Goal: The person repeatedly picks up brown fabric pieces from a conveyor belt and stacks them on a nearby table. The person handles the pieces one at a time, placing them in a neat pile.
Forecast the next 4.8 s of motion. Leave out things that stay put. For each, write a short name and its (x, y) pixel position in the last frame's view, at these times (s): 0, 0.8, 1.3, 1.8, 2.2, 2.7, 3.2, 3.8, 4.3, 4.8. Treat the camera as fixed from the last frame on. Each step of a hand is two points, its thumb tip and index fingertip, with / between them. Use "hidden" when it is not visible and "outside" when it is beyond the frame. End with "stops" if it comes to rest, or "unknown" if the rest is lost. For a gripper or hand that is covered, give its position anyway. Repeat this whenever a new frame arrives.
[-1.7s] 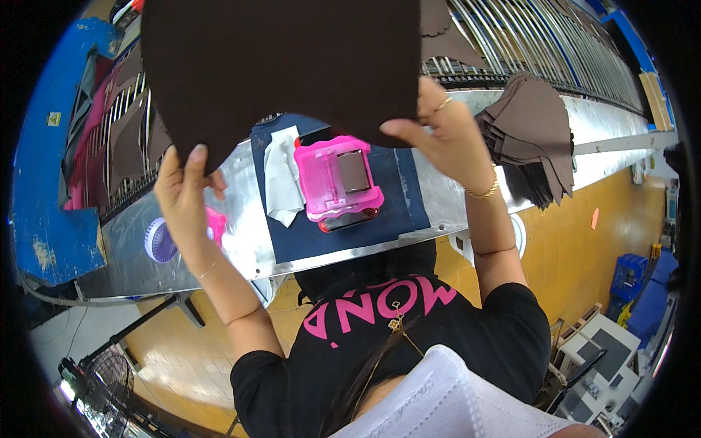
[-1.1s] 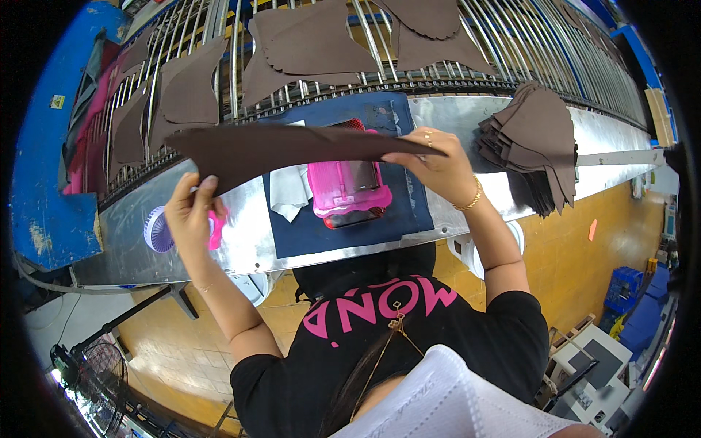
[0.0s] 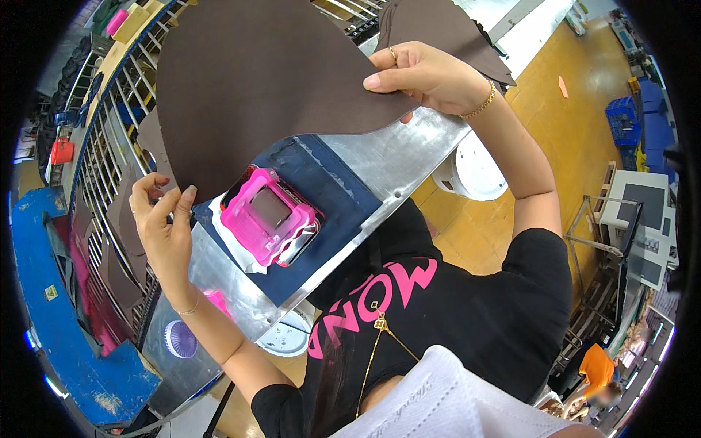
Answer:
brown fabric piece: (261, 74) (223, 43) (232, 46) (270, 19) (247, 43) stops
left hand: (195, 189)/(181, 195) (103, 73)/(102, 64) (183, 55)/(168, 8) (182, 171)/(151, 143) (201, 225)/(173, 207) (298, 298)/(300, 309) (334, 315)/(343, 319) (353, 310)/(352, 316) (354, 307)/(359, 313) (349, 311)/(355, 320)
right hand: (362, 82)/(385, 89) outside (245, 65)/(241, 65) (280, 42)/(300, 37) (257, 42)/(254, 50) (304, 102)/(302, 107) (301, 105)/(301, 109) (306, 95)/(306, 96) stops

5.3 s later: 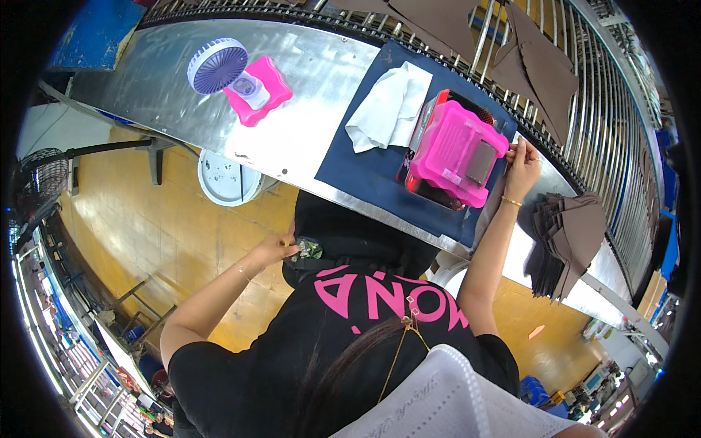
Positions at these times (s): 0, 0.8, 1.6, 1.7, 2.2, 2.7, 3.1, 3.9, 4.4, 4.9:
black smartphone: (309, 249) (305, 246) (244, 213) (241, 216) (261, 167) hidden hidden hidden hidden hidden
dark blue mat: (400, 199) (400, 199) (371, 192) (363, 190) (329, 167) (331, 158) (335, 165) (402, 184) (412, 191) (471, 217)
brown fabric piece: (580, 232) (580, 232) (580, 232) (580, 232) (580, 232) (580, 232) (580, 232) (580, 232) (576, 230) (618, 231)
left hand: (305, 253)/(297, 247) (311, 264)/(297, 228) (210, 241)/(254, 222) (210, 245)/(252, 218) (251, 189)/(276, 180) (287, 165)/(295, 139) (328, 128)/(331, 115) (322, 149)/(317, 125) (318, 170)/(321, 165) (398, 95)/(421, 59)
right hand: (522, 140)/(517, 139) (527, 127)/(520, 125) (333, 140)/(300, 123) (332, 146)/(297, 128) (341, 120)/(335, 114) (353, 116)/(342, 110) (339, 118)/(330, 113) (575, 200)/(582, 184) (564, 265)/(565, 280) (622, 276)/(621, 273)

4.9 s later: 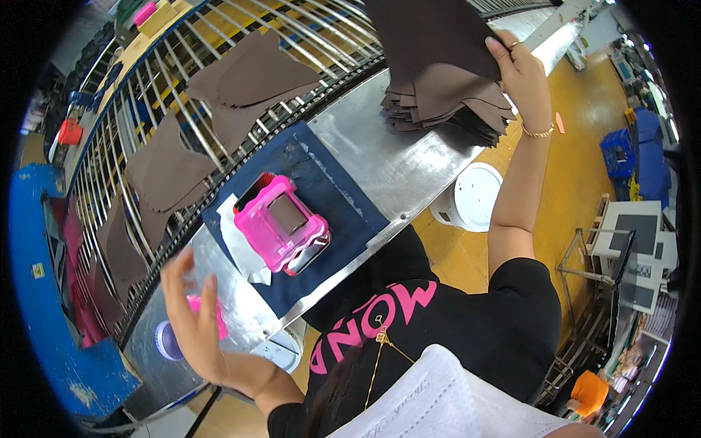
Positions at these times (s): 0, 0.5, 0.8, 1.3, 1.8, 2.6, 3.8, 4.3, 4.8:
brown fabric piece: (433, 33) (161, 186) (159, 205) (288, 172) (412, 89) (319, 27) (303, 39) stops
brown fabric piece: (449, 88) (449, 88) (449, 88) (449, 88) (449, 88) (449, 88) (456, 71) (234, 140) (172, 212)
left hand: (208, 279)/(189, 252) (141, 286)/(134, 268) (146, 313)/(143, 302) (214, 256)/(214, 254) (303, 178)/(296, 172) (195, 246)/(167, 225) (216, 240)/(195, 218) (194, 198)/(183, 174) (150, 306)/(147, 297)
right hand: (490, 40)/(490, 37) (267, 176)/(263, 150) (266, 215)/(266, 194) (354, 172)/(357, 165) (466, 122)/(460, 113) (322, 46)/(330, 37) (514, 80)/(512, 78) (436, 49)/(418, 32) (277, 209)/(279, 195)

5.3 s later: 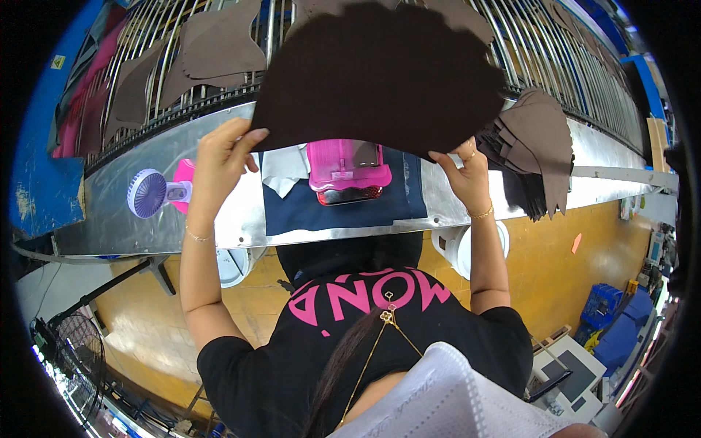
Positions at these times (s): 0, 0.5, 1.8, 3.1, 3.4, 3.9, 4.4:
brown fabric piece: (378, 82) (535, 130) (452, 31) stops
brown fabric piece: (542, 134) (542, 134) (542, 134) (554, 95) (360, 43) (264, 64) (445, 130)
left hand: (260, 134)/(261, 134) (394, 141)/(384, 132) (267, 82)/(268, 79) (325, 83)/(321, 60) (248, 81)/(258, 78) (167, 139)/(169, 135) (310, 131)/(305, 131)
right hand: (434, 156)/(439, 150) (548, 190)/(554, 188) (526, 63)/(532, 53) (591, 144)/(589, 135) (451, 99)/(469, 74) (349, 134)/(375, 125) (459, 177)/(460, 169)

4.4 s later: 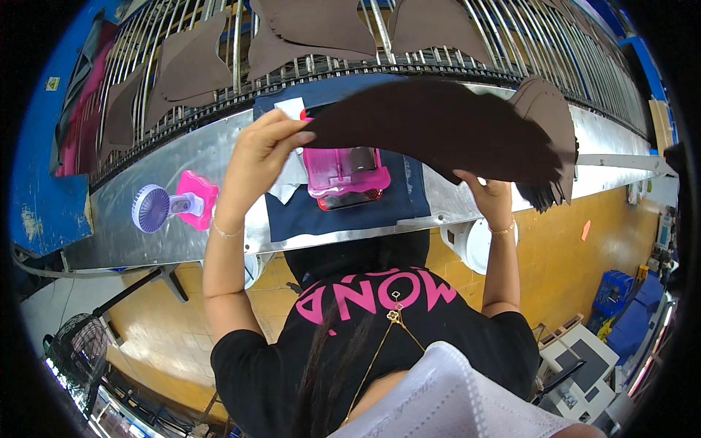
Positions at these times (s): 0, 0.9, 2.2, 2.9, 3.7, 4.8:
brown fabric piece: (444, 126) (521, 45) outside stops
brown fabric piece: (548, 109) (548, 109) (548, 109) (544, 130) (583, 94) (273, 101)
left hand: (306, 138)/(301, 137) outside (274, 103)/(262, 73) (268, 121)/(261, 96) (284, 117)/(277, 87) (185, 163)/(185, 167)
right hand: (460, 173)/(461, 165) (551, 100)/(553, 110) (538, 102)/(539, 99) (560, 163)/(570, 170) (615, 168)/(618, 159) (380, 136)/(382, 124)

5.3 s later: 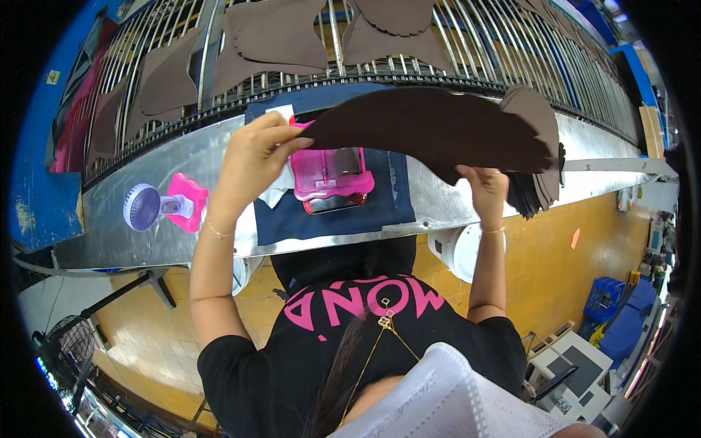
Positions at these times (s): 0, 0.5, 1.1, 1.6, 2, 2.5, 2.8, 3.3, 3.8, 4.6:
brown fabric piece: (438, 126) (529, 133) (426, 15) (400, 22) (393, 24) stops
brown fabric piece: (533, 113) (533, 113) (533, 113) (533, 113) (529, 125) (554, 96) (413, 44) (266, 76) (423, 128) (509, 28)
left hand: (301, 141)/(293, 134) (468, 111)/(466, 77) (380, 8)/outside (366, 21)/(353, 17) (326, 32)/(318, 21) (264, 62)/(271, 54) (285, 64)/(294, 55) (149, 156)/(148, 148) (289, 145)/(289, 140) (316, 119)/(317, 75)
right hand: (462, 168)/(461, 165) (571, 185)/(571, 180) (563, 148)/(567, 137) (553, 173)/(555, 167) (543, 166)/(557, 169) (580, 157)/(580, 151) (515, 106)/(513, 98) (340, 140)/(361, 135) (446, 167)/(446, 162) (503, 61)/(507, 51)

